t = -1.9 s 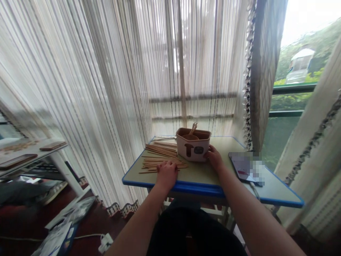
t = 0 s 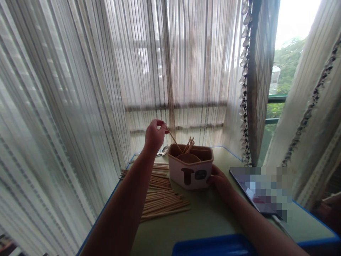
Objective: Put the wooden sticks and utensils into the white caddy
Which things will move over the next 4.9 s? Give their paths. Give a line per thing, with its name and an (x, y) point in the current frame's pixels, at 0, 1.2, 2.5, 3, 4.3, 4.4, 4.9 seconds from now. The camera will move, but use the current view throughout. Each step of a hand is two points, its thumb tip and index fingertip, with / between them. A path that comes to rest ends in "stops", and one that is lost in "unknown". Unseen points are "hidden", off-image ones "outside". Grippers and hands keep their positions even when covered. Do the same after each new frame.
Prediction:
thin wooden stick: hidden hidden (171, 139) (182, 150) hidden hidden hidden
left hand: (165, 124)/(164, 124) (177, 215)/(176, 211) (166, 135)/(165, 136) (177, 148)/(178, 147) (174, 210)/(176, 208) (175, 210)/(176, 208) (152, 147)/(152, 145)

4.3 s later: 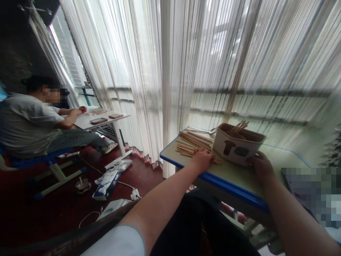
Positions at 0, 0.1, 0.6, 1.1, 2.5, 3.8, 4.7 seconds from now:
thin wooden stick: hidden hidden (210, 114) (226, 114) hidden hidden hidden
left hand: (211, 159)/(212, 160) (212, 159)/(212, 160) (211, 112)/(211, 111) (221, 108)/(220, 108) (218, 163)/(216, 162) (220, 156)/(220, 156) (213, 99)/(213, 100)

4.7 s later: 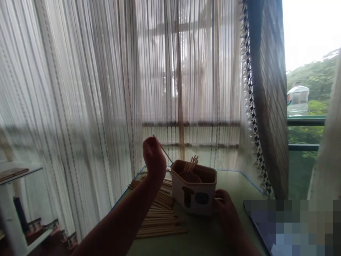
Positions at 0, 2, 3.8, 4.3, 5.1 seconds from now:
left hand: (156, 140)/(157, 140) (166, 201)/(169, 202) (175, 226)/(175, 216) (166, 238)/(168, 237) (167, 237)/(170, 236)
right hand: (214, 198)/(215, 193) (217, 198)/(215, 193) (220, 197)/(217, 192) (220, 201)/(217, 194) (220, 201)/(217, 194)

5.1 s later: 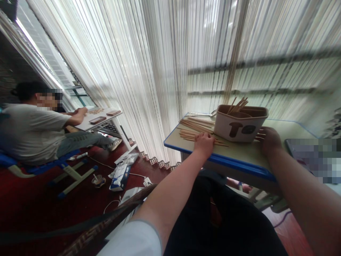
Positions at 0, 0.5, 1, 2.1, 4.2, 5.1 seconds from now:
left hand: (212, 141)/(213, 142) (214, 142)/(214, 144) (216, 140)/(215, 140) (227, 97)/(228, 97) (205, 94)/(204, 95) (211, 128)/(211, 124)

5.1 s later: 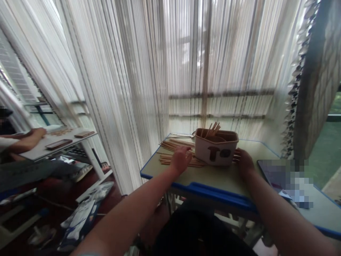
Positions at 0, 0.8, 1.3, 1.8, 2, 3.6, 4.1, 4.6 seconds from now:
thin wooden stick: hidden hidden (191, 119) (198, 118) (203, 130) hidden hidden hidden
left hand: (190, 153)/(191, 148) (192, 162)/(192, 162) (190, 117)/(190, 118) (196, 115)/(196, 117) (201, 129)/(202, 129) (189, 169)/(190, 168) (188, 165)/(187, 166) (187, 140)/(188, 138)

